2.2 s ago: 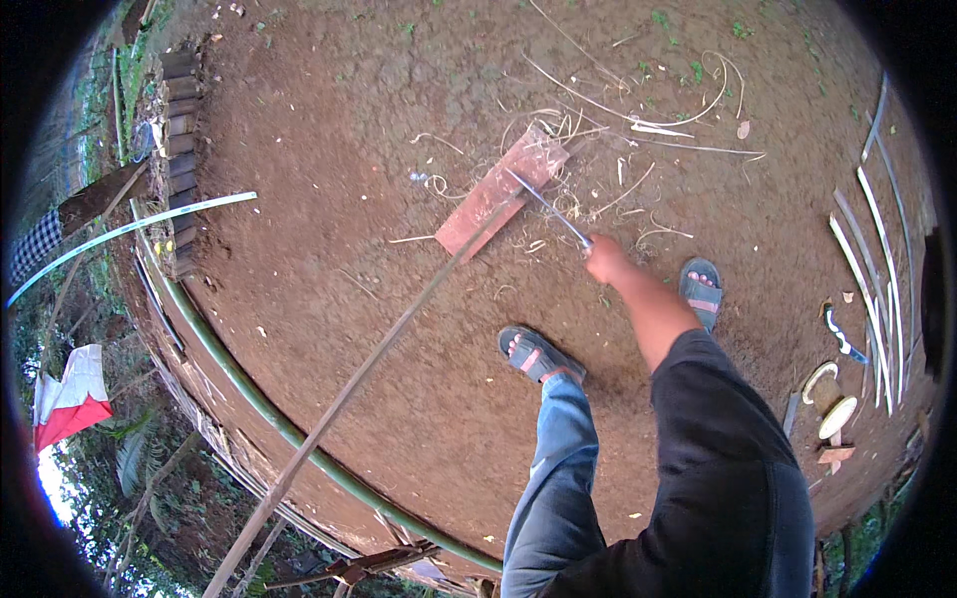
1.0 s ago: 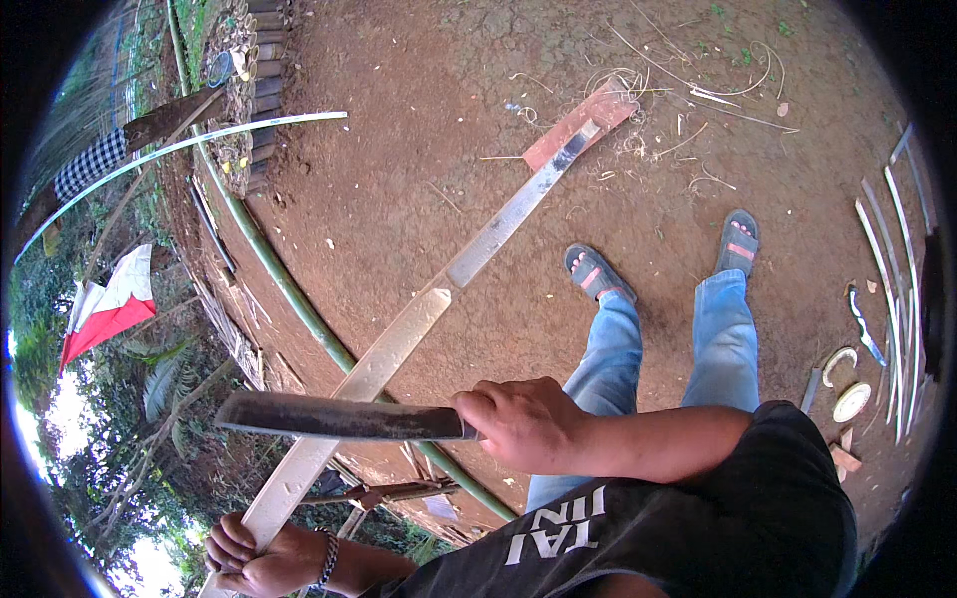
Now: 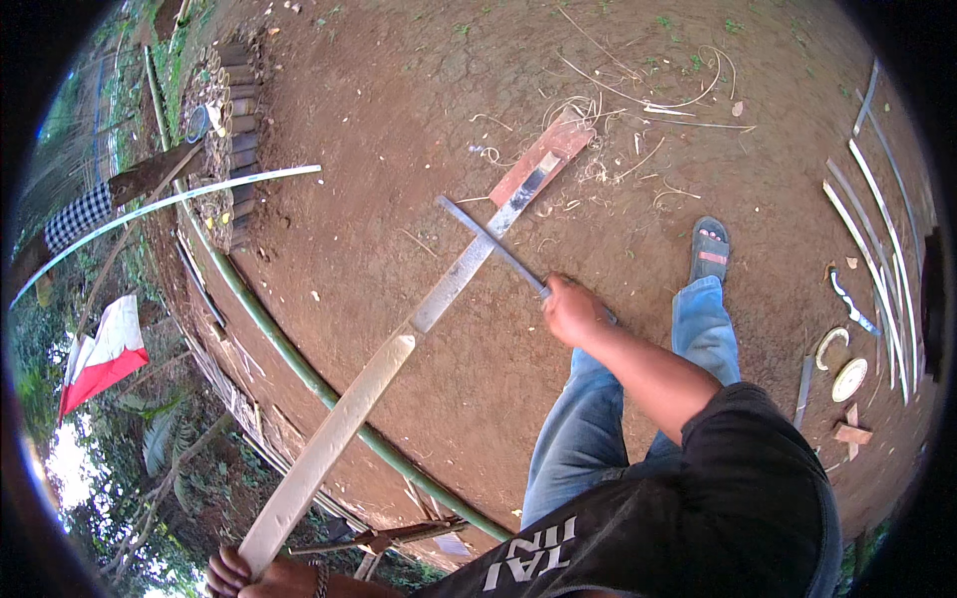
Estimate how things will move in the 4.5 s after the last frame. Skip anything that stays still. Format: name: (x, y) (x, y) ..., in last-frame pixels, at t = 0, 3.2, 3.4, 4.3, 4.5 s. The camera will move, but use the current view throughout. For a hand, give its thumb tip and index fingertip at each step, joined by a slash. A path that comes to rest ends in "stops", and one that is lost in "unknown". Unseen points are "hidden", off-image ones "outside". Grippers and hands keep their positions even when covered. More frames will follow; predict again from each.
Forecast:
long split bamboo strip: (411, 330) hidden (386, 319) (409, 341) (413, 343)
machete with orange handle: (511, 262) (602, 193) (617, 209) (480, 286) (427, 365)
right hand: (541, 313)/(545, 303) (600, 229)/(605, 223) (619, 259)/(624, 253) (561, 324)/(554, 309) (536, 379)/(521, 356)

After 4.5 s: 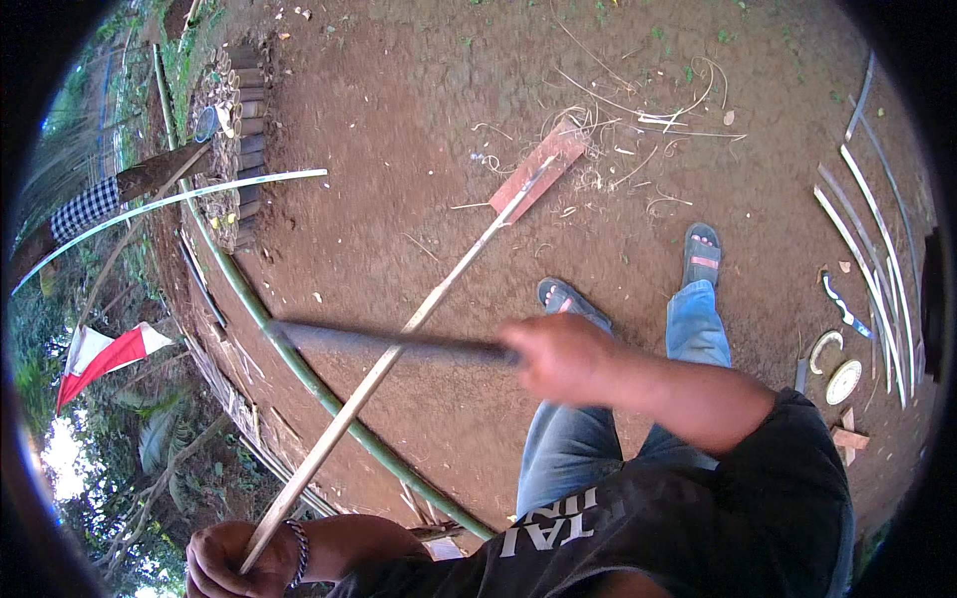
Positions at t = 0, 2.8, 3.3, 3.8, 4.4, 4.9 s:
long split bamboo strip: (414, 324) hidden hidden (383, 282) (419, 285) (398, 293)
machete with orange handle: (426, 347) (580, 188) (584, 189) (478, 212) (498, 239) (519, 201)
right hand: (526, 362)/(512, 341) (613, 216)/(605, 208) (608, 218)/(606, 209) (527, 261)/(535, 250) (553, 278)/(548, 265) (576, 234)/(568, 225)

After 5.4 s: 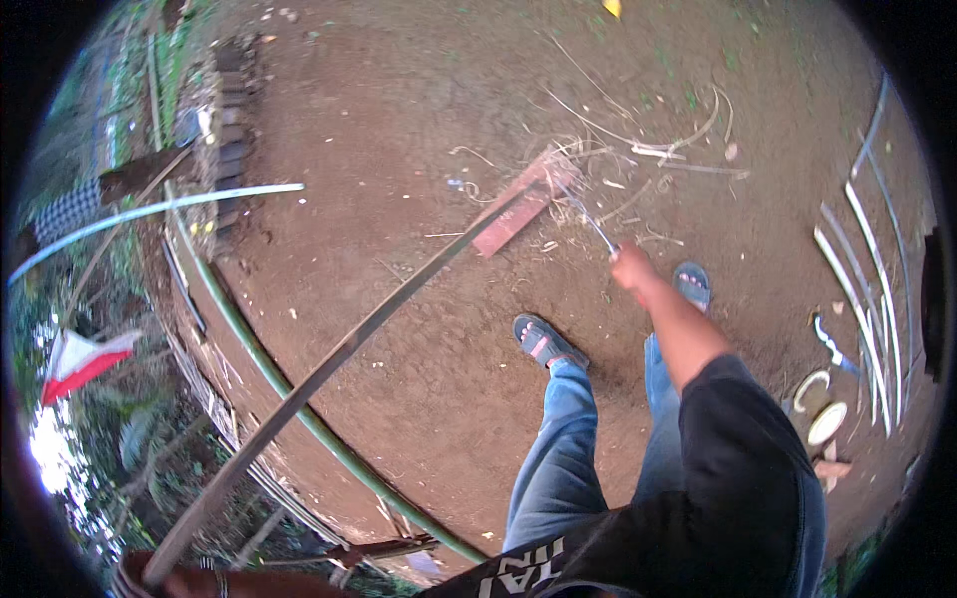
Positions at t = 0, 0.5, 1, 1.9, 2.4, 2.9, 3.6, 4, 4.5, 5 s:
long split bamboo strip: (261, 417) (102, 536) hidden hidden hidden hidden hidden hidden outside outside
machete with orange handle: (597, 227) (289, 237) hidden hidden hidden outside (251, 570) (283, 590) (309, 565) (273, 597)
right hand: (609, 266)/(613, 257) (369, 418)/(386, 366) unknown

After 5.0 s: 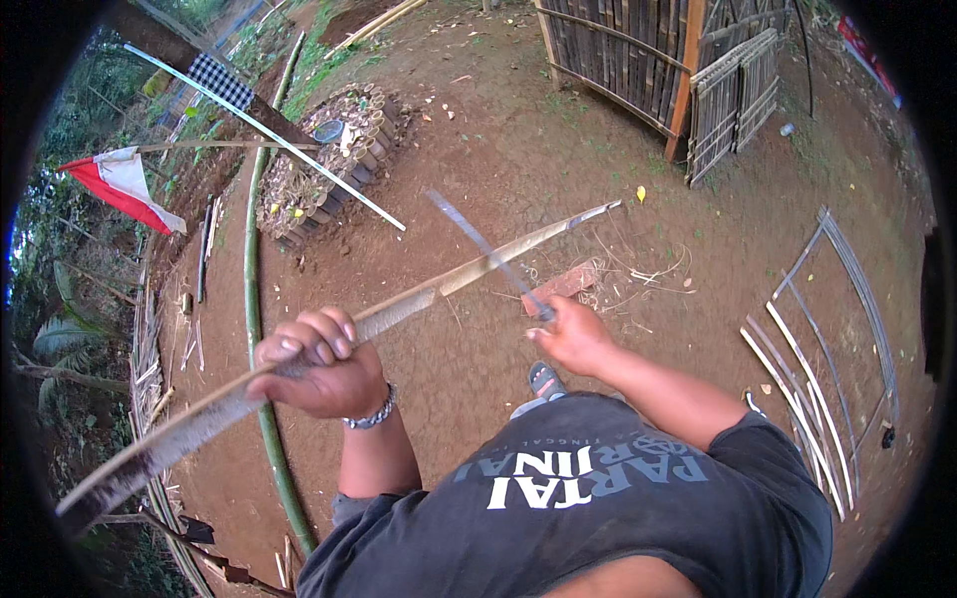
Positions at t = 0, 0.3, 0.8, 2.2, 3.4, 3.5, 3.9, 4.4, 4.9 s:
long split bamboo strip: (437, 289) (535, 349) (536, 370) (426, 245) (451, 212) (451, 208) (422, 178) (450, 156) (444, 206)
machete with orange handle: (501, 266) (535, 293) (565, 304) (519, 237) (551, 219) (583, 219) (612, 211) (584, 210) (442, 224)
left hand: (248, 406)/(292, 350) (339, 523)/(399, 468) (302, 590)/(361, 537) (144, 331)/(200, 320) unknown
right hand: (532, 336)/(545, 319) (575, 351)/(575, 331) (598, 360)/(595, 345) (548, 284)/(554, 275) (596, 253)/(593, 245) (609, 256)/(605, 249) (620, 248)/(621, 245) (597, 264)/(609, 257) (512, 288)/(526, 269)

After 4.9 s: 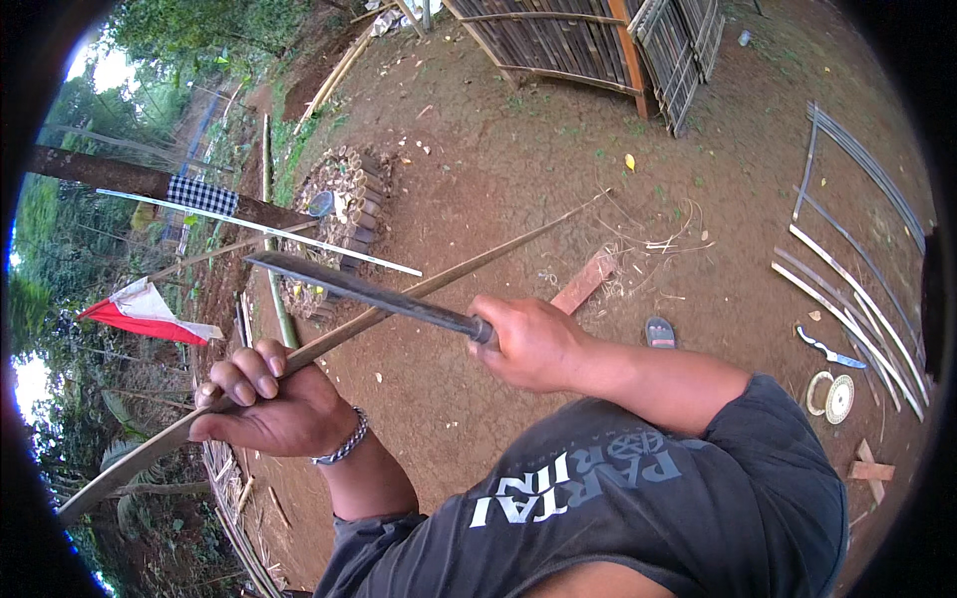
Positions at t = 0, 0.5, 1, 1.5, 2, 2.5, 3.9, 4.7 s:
long split bamboo strip: (374, 315) (387, 331) (406, 307) (390, 290) (352, 299) (352, 299) (379, 267) (449, 220)
machete with orange handle: (404, 305) (402, 320) (471, 278) (556, 233) (565, 214) (569, 210) (662, 265) (582, 219)
left hand: (197, 441)/(209, 396) (217, 465)/(230, 417) (208, 464)/(222, 414) (172, 416)/(201, 377) (120, 377)/(165, 349) (99, 328)/(136, 309) (231, 273)/(258, 259) (304, 237)/(343, 235)
right hand: (486, 342)/(497, 317) (485, 360)/(489, 336) (532, 327)/(537, 310) (585, 283)/(584, 273) (597, 249)/(596, 245) (600, 233)/(596, 227) (662, 287)/(668, 288) (606, 254)/(602, 248)

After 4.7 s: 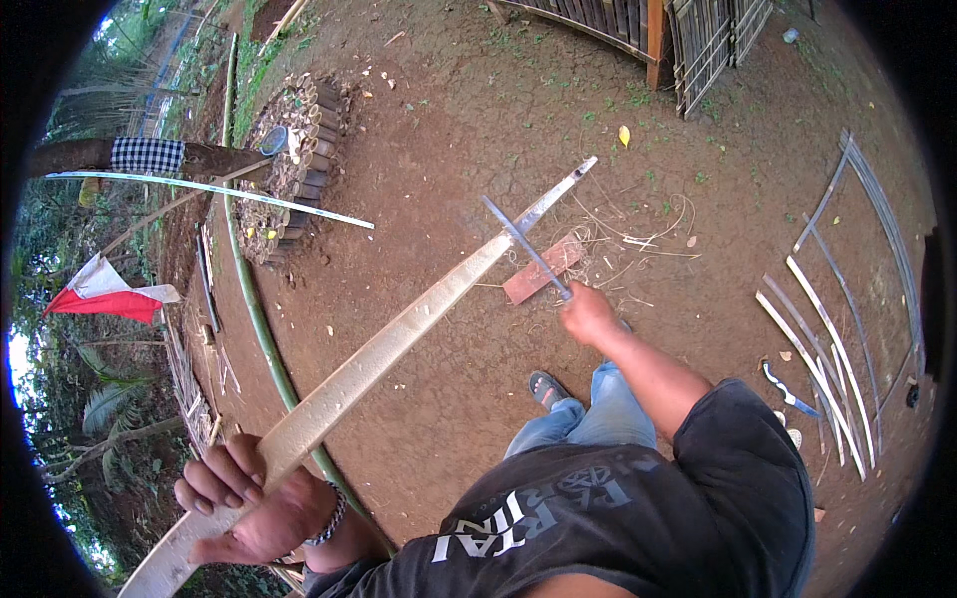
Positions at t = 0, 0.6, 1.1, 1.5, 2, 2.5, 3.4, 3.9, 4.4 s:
long split bamboo strip: (321, 410) (333, 400) (319, 415) (315, 364) (427, 286) (703, 390) (839, 428) (867, 399) (911, 363)
machete with orange handle: (540, 262) (515, 255) (526, 259) (664, 305) (705, 405) (714, 474) (852, 467) (872, 448) hidden
left hand: (194, 565)/(214, 512) (191, 566)/(208, 517) (195, 575)/(208, 521) (200, 544)/(165, 431) (126, 395)/(161, 308) (237, 334)/(279, 308) (839, 408)/(836, 387) (804, 305)/(839, 246) (734, 117)/(734, 96)
right hand: (559, 315)/(558, 303) (549, 310)/(546, 293) (573, 300)/(572, 284) (660, 339)/(662, 339) (683, 440)/(685, 441) (677, 462)/(679, 460) (850, 448)/(848, 440) (869, 429)/(868, 423) (910, 411)/(906, 408)

